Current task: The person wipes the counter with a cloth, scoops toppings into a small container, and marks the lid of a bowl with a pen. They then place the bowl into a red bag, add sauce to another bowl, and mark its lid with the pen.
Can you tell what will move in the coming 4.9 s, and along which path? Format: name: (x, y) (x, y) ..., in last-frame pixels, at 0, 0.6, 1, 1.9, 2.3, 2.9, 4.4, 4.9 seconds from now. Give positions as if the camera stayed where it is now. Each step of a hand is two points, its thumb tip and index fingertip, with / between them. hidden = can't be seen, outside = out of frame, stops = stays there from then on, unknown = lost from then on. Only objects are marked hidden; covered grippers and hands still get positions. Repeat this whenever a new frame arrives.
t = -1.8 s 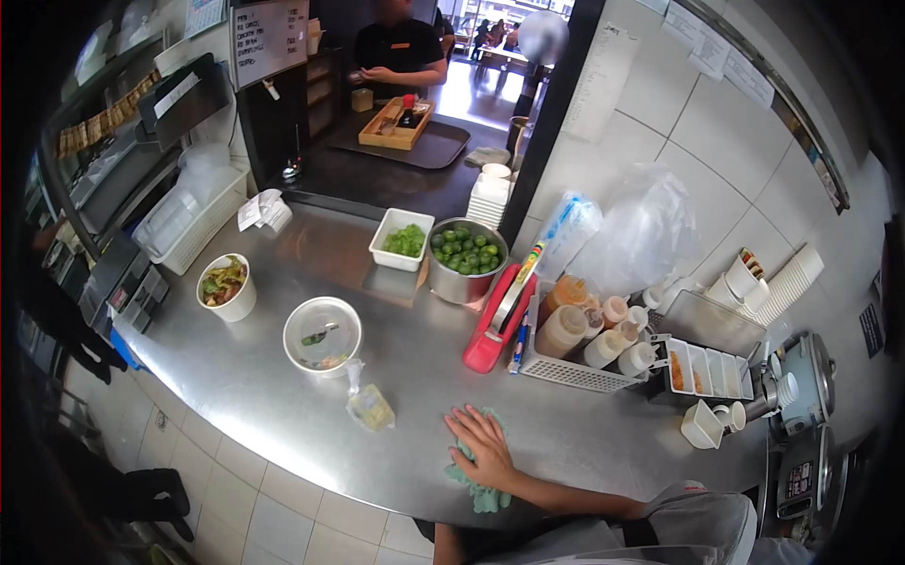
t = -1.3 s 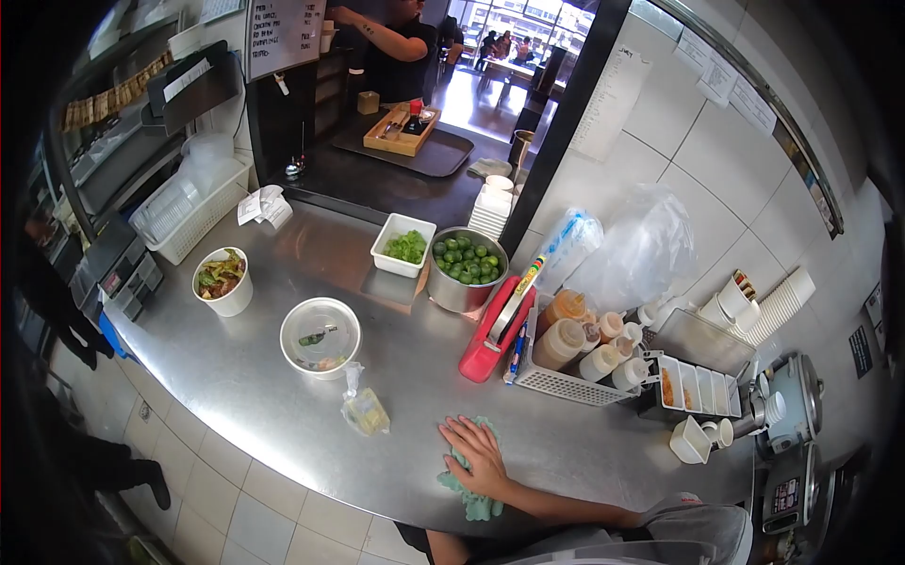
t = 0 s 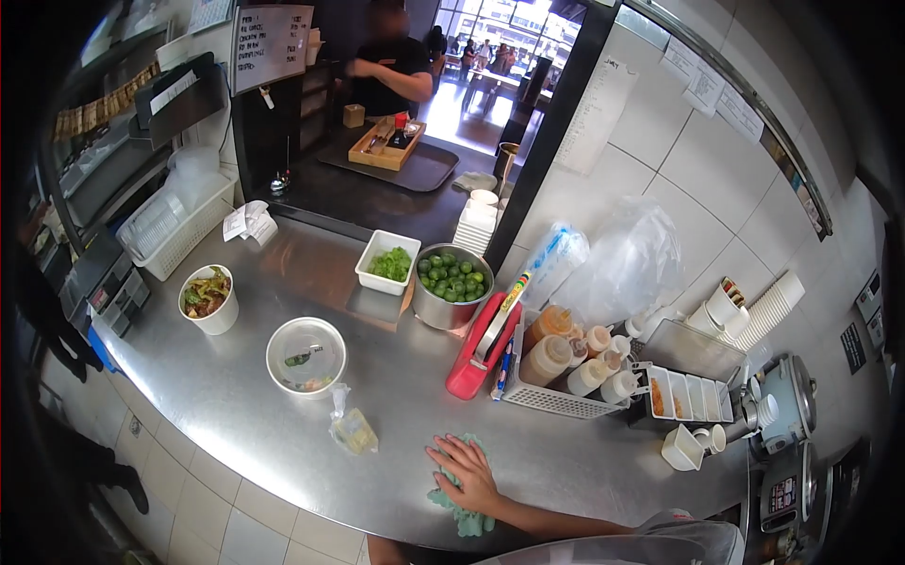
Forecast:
red bag: hidden hidden (338, 494) (339, 495) (371, 556) outside (232, 463) (217, 471)

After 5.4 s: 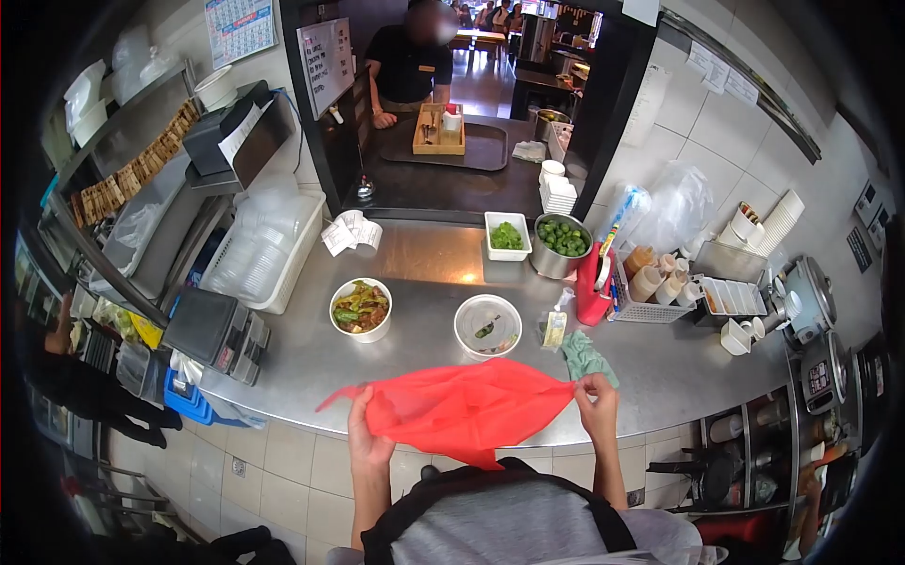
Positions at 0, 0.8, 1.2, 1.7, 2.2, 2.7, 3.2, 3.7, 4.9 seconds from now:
red bag: (467, 408) (522, 417) (484, 446) (486, 416) (489, 441) (485, 440) (466, 443) (455, 394) (453, 371)
white lidded soup bowl: (488, 326) (488, 326) (488, 326) (488, 326) (488, 326) (468, 328) (458, 418) (475, 372) (459, 333)
left hand: (367, 386)/(369, 386) (446, 430)/(458, 414) (386, 444)/(402, 426) (389, 412)/(392, 399) (417, 466)/(420, 428) (415, 462)/(429, 424) (423, 417)/(431, 387) (401, 431)/(414, 398) (441, 416)/(442, 393)
right hand: (580, 383)/(583, 374) (622, 371)/(634, 355) (582, 442)/(575, 441) (574, 410)/(562, 400) (533, 336)/(529, 336) (499, 337)/(497, 333) (492, 406)/(495, 396) (494, 353)/(480, 339) (481, 318)/(473, 311)

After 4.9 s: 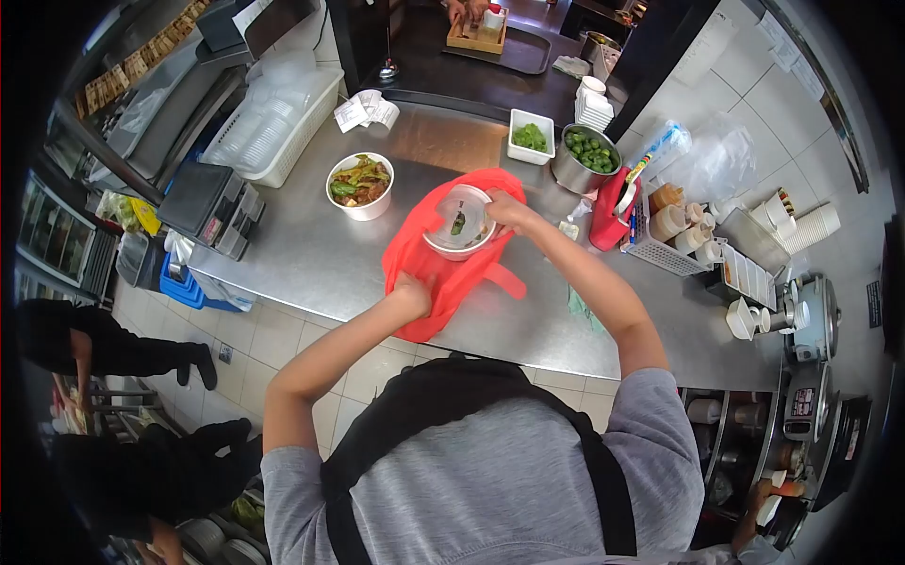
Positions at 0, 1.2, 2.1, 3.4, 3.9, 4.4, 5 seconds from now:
green cloth: (583, 307) (583, 307) (583, 307) (583, 307) (583, 307) (615, 296) (598, 298)
white bowl of stir-fry: (361, 185) (350, 202) (548, 292) (548, 289) (548, 289) (549, 294) (553, 302)
sauce squeeze bottle: (693, 237) (693, 237) (676, 279) (712, 234) (693, 239) stops
left hand: (424, 309)/(430, 285) (323, 222)/(327, 230) (507, 289)/(504, 301) (603, 315)/(601, 314) (548, 252)/(549, 248) (534, 261)/(534, 258) (562, 266)/(564, 265)
right hand: (487, 210)/(479, 202) (680, 239)/(695, 255) (673, 264)/(686, 250) (699, 235)/(727, 227) (669, 258)/(688, 253) (639, 307)/(639, 308) (589, 280)/(585, 276)

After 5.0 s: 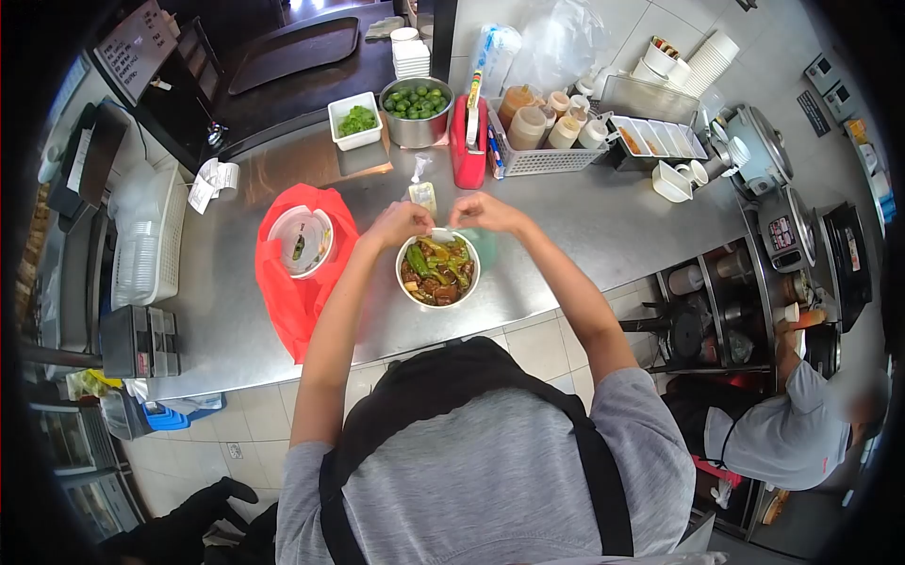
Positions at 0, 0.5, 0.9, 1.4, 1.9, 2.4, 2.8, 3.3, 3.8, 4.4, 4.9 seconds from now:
green cloth: (478, 243) (460, 217) (464, 212) (471, 230) (473, 238) (500, 221) (496, 210) stops
printed order slip: hidden hidden hidden hidden hidden hidden hidden hidden hidden (46, 229) (73, 172)
left hand: (426, 231)/(429, 228) (414, 237)/(413, 236) (428, 236)/(427, 236) (415, 241)/(413, 241) (399, 239)/(398, 244) (503, 228)/(494, 207) (446, 235)/(422, 177) (190, 322)/(191, 301) (80, 274)/(73, 258) (51, 241)/(41, 257) (70, 212)/(64, 202)
right hand: (460, 229)/(454, 228) (485, 242)/(472, 245) (470, 238)/(457, 240) (482, 243)/(467, 246) (480, 250)/(467, 250) (509, 203)/(505, 199) (453, 146)/(442, 121) unknown

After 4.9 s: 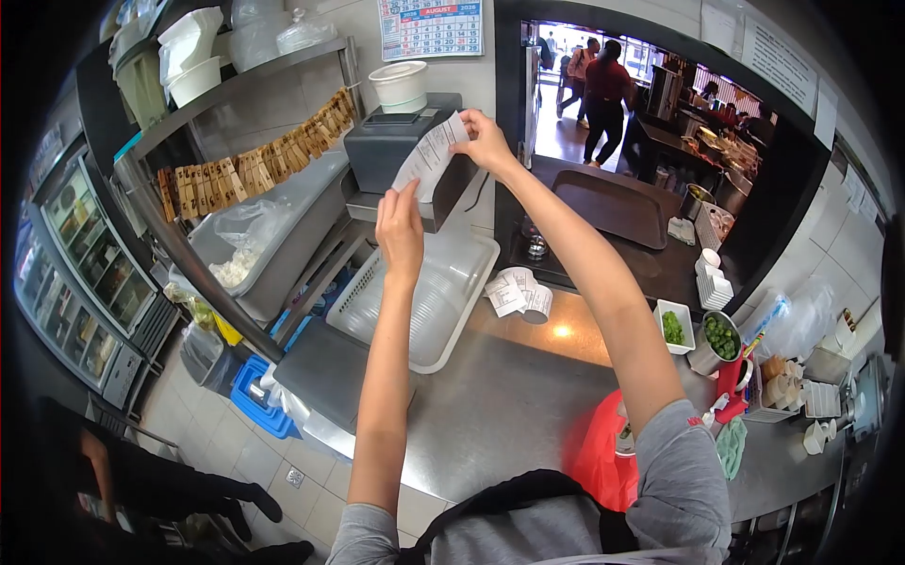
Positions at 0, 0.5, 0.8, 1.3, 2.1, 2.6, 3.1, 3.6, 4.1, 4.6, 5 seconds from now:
left hand: (412, 201)/(416, 181) (415, 213)/(421, 186) (456, 247)/(447, 227) (455, 221)/(447, 216) (700, 452)/(699, 439) (699, 453)/(699, 437) (704, 458)/(700, 437) (743, 391)/(739, 404) (746, 404)/(744, 404) (683, 446)/(681, 437) (675, 448)/(679, 443)
right hand: (453, 148)/(453, 121) (483, 142)/(481, 101) (686, 255)/(676, 209) (779, 510)/(785, 495) (730, 478)/(732, 465) (717, 464)/(729, 445) (732, 438)/(737, 424) (759, 436)/(770, 433) (743, 504)/(742, 503) (719, 492)/(713, 498) (719, 474)/(709, 470)

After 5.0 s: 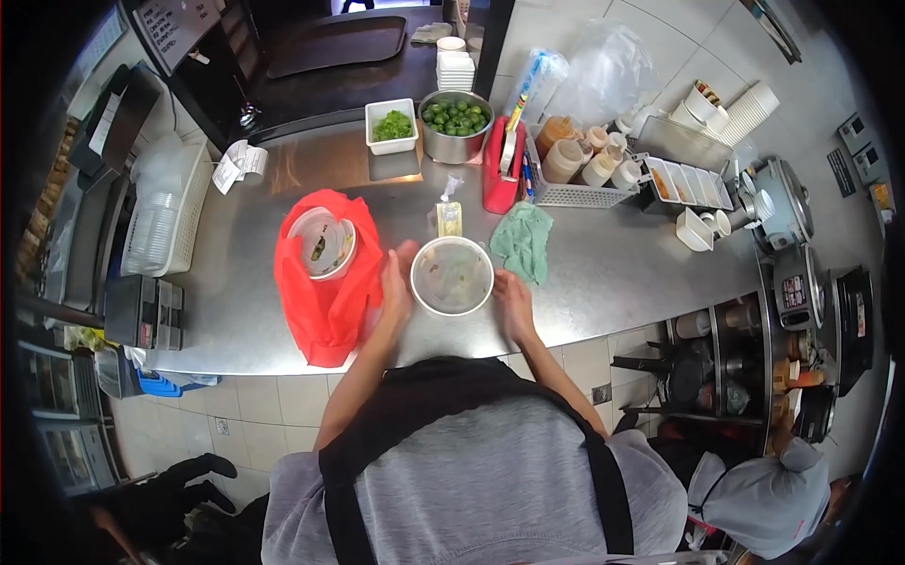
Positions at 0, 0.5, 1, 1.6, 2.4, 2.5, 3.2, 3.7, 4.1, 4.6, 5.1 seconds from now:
yellow marker pen: (516, 114) (516, 114) (523, 102) (473, 229) (669, 219) (656, 217) (445, 246) (439, 252) (439, 250) stops
black marker cap: hidden hidden hidden (452, 272) (398, 299) (390, 296) (381, 286) stops
left hand: (402, 255)/(420, 249) (445, 270)/(425, 238) (439, 268)/(428, 227) (448, 257)/(447, 249) (412, 304)/(400, 300) (407, 301)/(394, 296) (411, 292)/(395, 286) stops
right hand: (498, 278)/(485, 275) (510, 156)/(507, 150) (503, 103)/(515, 89) (480, 217)/(498, 160) (688, 210)/(657, 196) (677, 211)/(644, 191) (412, 263)/(429, 265) (413, 265)/(429, 267) (416, 264)/(430, 266) (422, 258)/(437, 261) (425, 258)/(438, 260)

